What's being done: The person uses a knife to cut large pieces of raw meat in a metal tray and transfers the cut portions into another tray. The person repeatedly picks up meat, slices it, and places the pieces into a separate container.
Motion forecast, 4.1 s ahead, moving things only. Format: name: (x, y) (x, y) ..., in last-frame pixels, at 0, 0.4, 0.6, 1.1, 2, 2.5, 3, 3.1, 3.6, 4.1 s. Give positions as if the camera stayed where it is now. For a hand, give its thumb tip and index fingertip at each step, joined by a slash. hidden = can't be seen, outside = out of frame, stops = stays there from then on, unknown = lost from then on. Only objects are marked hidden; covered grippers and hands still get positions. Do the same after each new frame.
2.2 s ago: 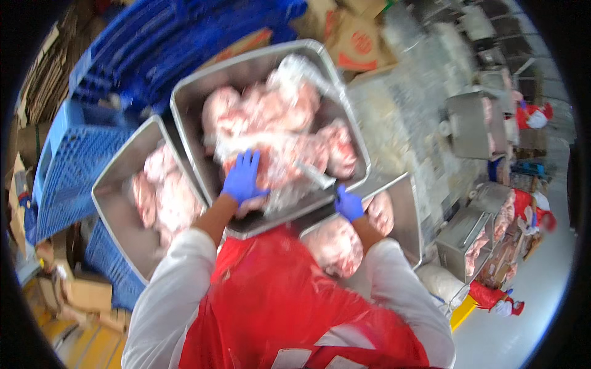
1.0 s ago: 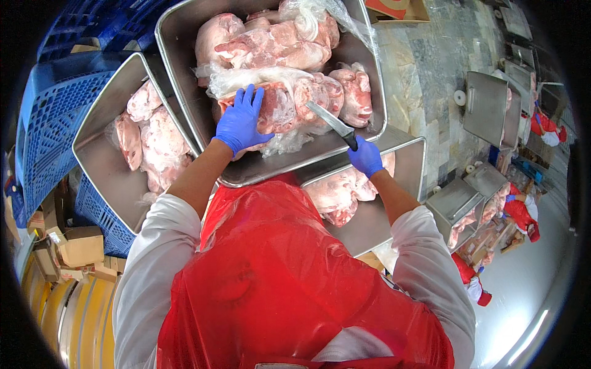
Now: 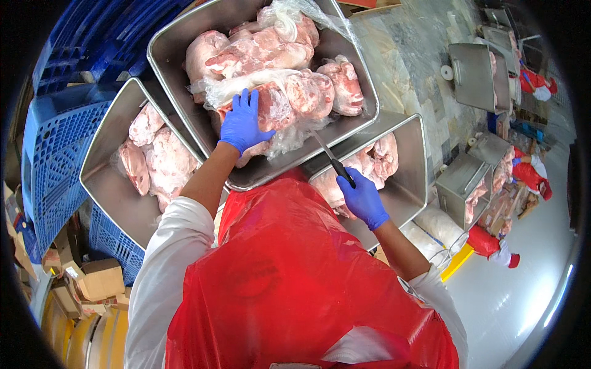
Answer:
black-handled knife: (332, 159) (322, 151) (316, 150) (295, 145) (290, 144) (280, 126) (313, 170) (314, 169) (317, 161) (319, 169)
left hand: (272, 133)/(254, 91) (276, 129)/(257, 90) (276, 130)/(258, 90) (272, 129)/(253, 89) (272, 125)/(252, 90) (264, 112)/(248, 85) (278, 88)/(282, 82) (276, 83)/(279, 77) (266, 71)/(269, 69) (258, 67)/(262, 62)
right hand: (340, 179)/(342, 173) (328, 163)/(331, 172) (317, 158)/(321, 172) (289, 174)/(294, 175) (283, 168)/(288, 170) (275, 156)/(281, 157) (317, 206)/(321, 199) (318, 205)/(323, 197) (322, 198)/(327, 190) (324, 206)/(329, 198)

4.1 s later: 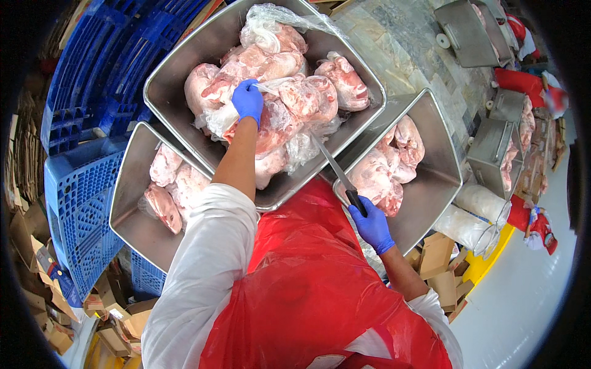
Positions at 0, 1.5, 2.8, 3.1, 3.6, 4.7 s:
black-handled knife: (338, 171) (339, 116) (354, 151) (343, 124) (329, 74) (344, 119)
left hand: (252, 87)/(254, 81) (265, 134)/(253, 120) (278, 92)/(270, 93) (267, 92)/(261, 90) (268, 131)/(248, 116) (267, 132)/(248, 115)
right hand: (351, 208)/(356, 199) (363, 135)/(369, 124) (375, 185)/(379, 168) (371, 152)/(367, 132) (362, 74)/(349, 70) (371, 149)/(363, 129)

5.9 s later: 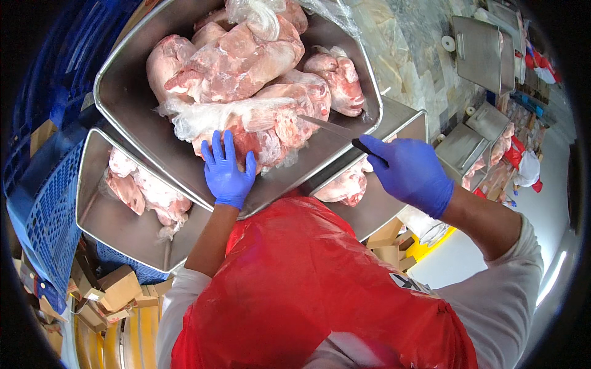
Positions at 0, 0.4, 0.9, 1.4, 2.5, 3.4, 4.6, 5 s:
black-handled knife: (342, 133) (331, 153) (311, 148) (336, 158) (321, 147) (334, 158) (314, 144) (303, 140)
left hand: (250, 154)/(228, 132) (247, 148)/(224, 127) (243, 140)/(220, 123) (247, 142)/(222, 123) stops
right hand: (375, 159)/(367, 142) (340, 188)/(343, 169) (313, 182)/(320, 166) (352, 191)/(352, 173) (332, 183)/(336, 166) (352, 192)/(352, 173) (325, 179)/(327, 161) (311, 169)/(315, 150)

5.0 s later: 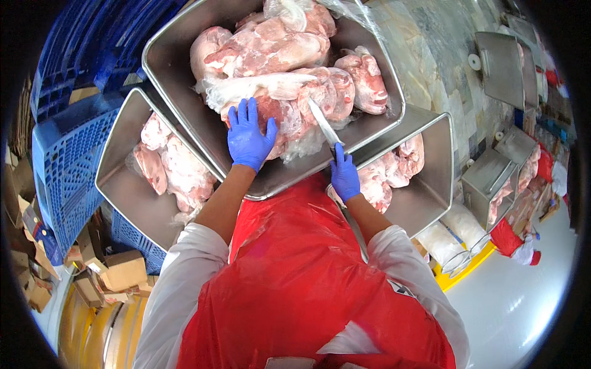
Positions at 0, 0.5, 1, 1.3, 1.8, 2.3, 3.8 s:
black-handled knife: (328, 132) (332, 133) (346, 145) (357, 131) (363, 112) (354, 106) (341, 128)
left hand: (272, 119)/(252, 99) (295, 90)/(292, 75) (293, 74)/(290, 67) (272, 105)/(259, 87) (274, 117)/(260, 99) (276, 121)/(261, 102) (271, 119)/(255, 99)
right hand: (333, 163)/(338, 142) (342, 176)/(345, 150) (357, 188)/(363, 165) (379, 169)/(377, 146) (395, 141)/(390, 122) (382, 133)/(376, 118) (349, 155)/(360, 154)

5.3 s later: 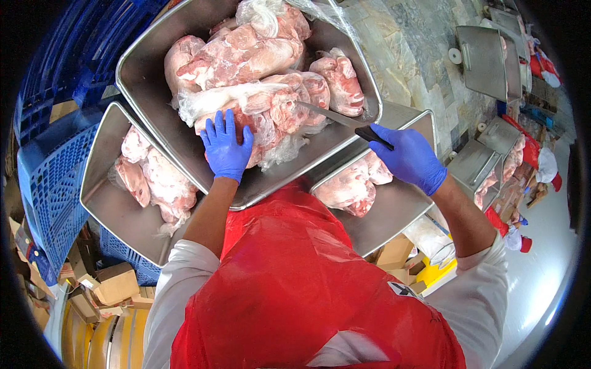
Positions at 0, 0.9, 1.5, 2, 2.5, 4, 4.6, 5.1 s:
black-handled knife: (346, 122) (283, 146) (332, 144) (344, 128) (344, 125) (312, 143) (317, 151) (326, 151)
right hand: (373, 145)/(374, 134) (276, 178)/(288, 176) (349, 173)/(355, 162) (371, 152)/(377, 148) (374, 146)/(378, 140) (313, 172)/(324, 164) (325, 185)/(336, 168) (342, 183)/(342, 161)

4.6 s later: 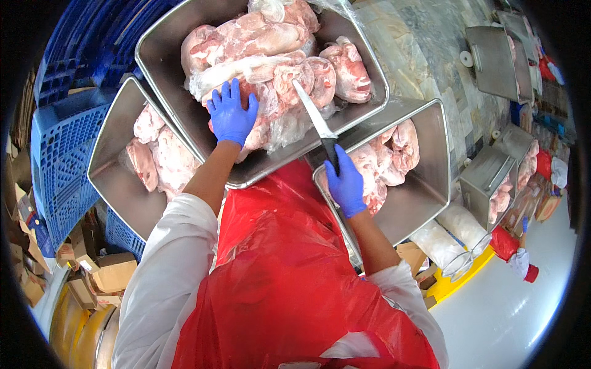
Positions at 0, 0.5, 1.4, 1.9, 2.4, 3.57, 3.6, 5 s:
black-handled knife: (320, 125) (327, 117) (313, 118) (332, 122) (336, 98) (327, 126) (326, 125) (314, 122)
left hand: (252, 97)/(234, 80) (253, 95)/(234, 78) (253, 99)/(236, 81) (252, 98)/(234, 80) (255, 100)/(237, 81) (267, 80)/(263, 58) (268, 80)/(265, 61) (259, 67)/(252, 66)
right hand: (329, 162)/(340, 144) (345, 152)/(344, 128) (321, 147)/(325, 128) (346, 159)/(348, 138) (357, 128)/(352, 104) (343, 166)/(343, 143) (343, 166)/(342, 143) (321, 154)/(326, 134)

